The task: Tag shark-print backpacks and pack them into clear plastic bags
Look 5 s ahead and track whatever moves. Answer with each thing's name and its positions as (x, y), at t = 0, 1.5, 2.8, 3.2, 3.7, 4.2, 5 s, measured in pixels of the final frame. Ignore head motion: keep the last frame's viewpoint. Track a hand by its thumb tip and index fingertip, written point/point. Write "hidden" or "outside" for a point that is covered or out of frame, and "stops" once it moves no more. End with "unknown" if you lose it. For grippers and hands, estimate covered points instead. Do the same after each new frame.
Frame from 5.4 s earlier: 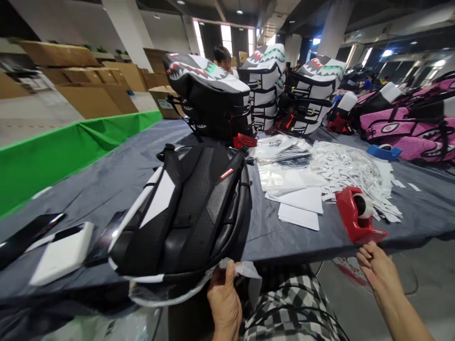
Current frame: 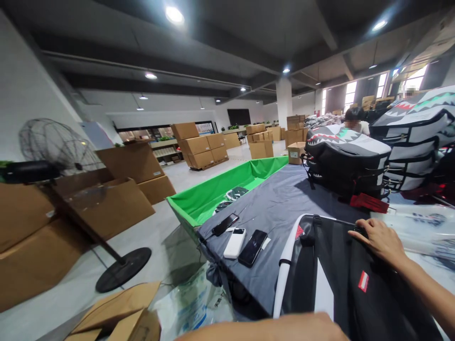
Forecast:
black and white shark-print backpack: (345, 279) (340, 307) (338, 273) (343, 296) (341, 282) (338, 278) (346, 320)
left hand: (352, 336)/outside (329, 247)/(326, 232) (341, 238)/(329, 223) (340, 247)/(341, 244) (351, 319)/(348, 310) (330, 282)/(336, 267) (359, 303)/(350, 265)
right hand: (347, 228)/(356, 228) (344, 241)/(341, 239) (341, 227)/(337, 221) (327, 271)/(322, 260) (351, 259)/(342, 262) (327, 328)/(329, 331) (358, 266)/(351, 257)

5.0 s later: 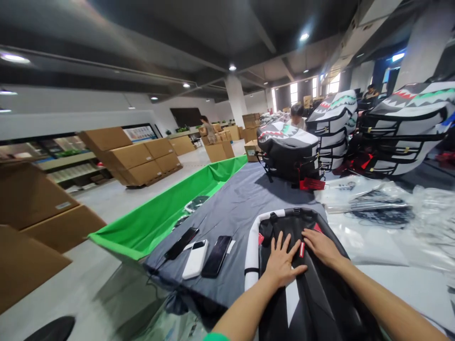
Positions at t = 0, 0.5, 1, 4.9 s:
black and white shark-print backpack: (302, 281) (304, 272) (304, 268) hidden
clear plastic bag: (366, 232) (375, 230) (384, 226) hidden
right hand: (307, 235)/(303, 230) (347, 228)/(353, 234) (344, 195)/(351, 201) unknown

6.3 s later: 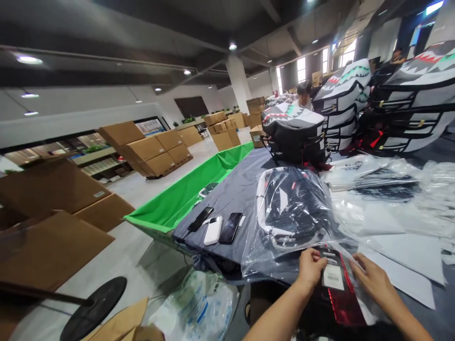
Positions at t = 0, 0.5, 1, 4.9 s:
left hand: (331, 259)/(321, 256) (324, 256)/(314, 261) (333, 264)/(321, 265) (236, 270)/(239, 264)
right hand: (346, 260)/(347, 263) (354, 277)/(350, 285) (352, 282)/(352, 294) unknown

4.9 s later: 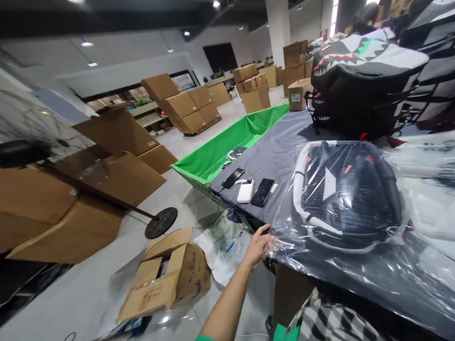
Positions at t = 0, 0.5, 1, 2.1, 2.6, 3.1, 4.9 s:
black and white shark-print backpack: (347, 193) (347, 193) (347, 193) (353, 199) (344, 199) (342, 201) (352, 201)
clear plastic bag: (345, 213) (345, 214) (353, 218) (350, 219) (330, 213) (327, 214) (353, 217)
left hand: (269, 232)/(270, 228) (268, 243)/(274, 242) (278, 222)/(279, 231) (339, 238)/(332, 242) (344, 238)/(333, 241) (345, 239)/(331, 241) (309, 229)/(308, 231)

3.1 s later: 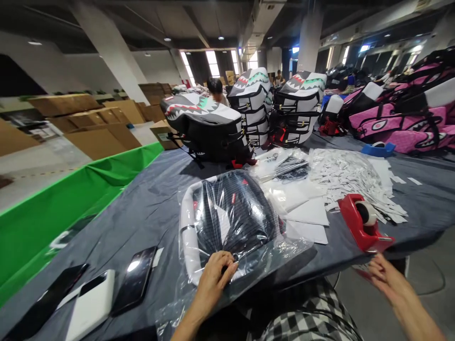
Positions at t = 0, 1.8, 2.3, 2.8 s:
black and white shark-print backpack: (229, 224) (238, 218) (240, 218) (233, 218)
clear plastic bag: (233, 239) (251, 226) (252, 229) (245, 225)
piece of clear tape: (370, 260) hidden hidden (224, 274)
left hand: (239, 260)/(233, 271) (210, 277)/(210, 279) (208, 278)/(208, 283) (211, 276)/(210, 277)

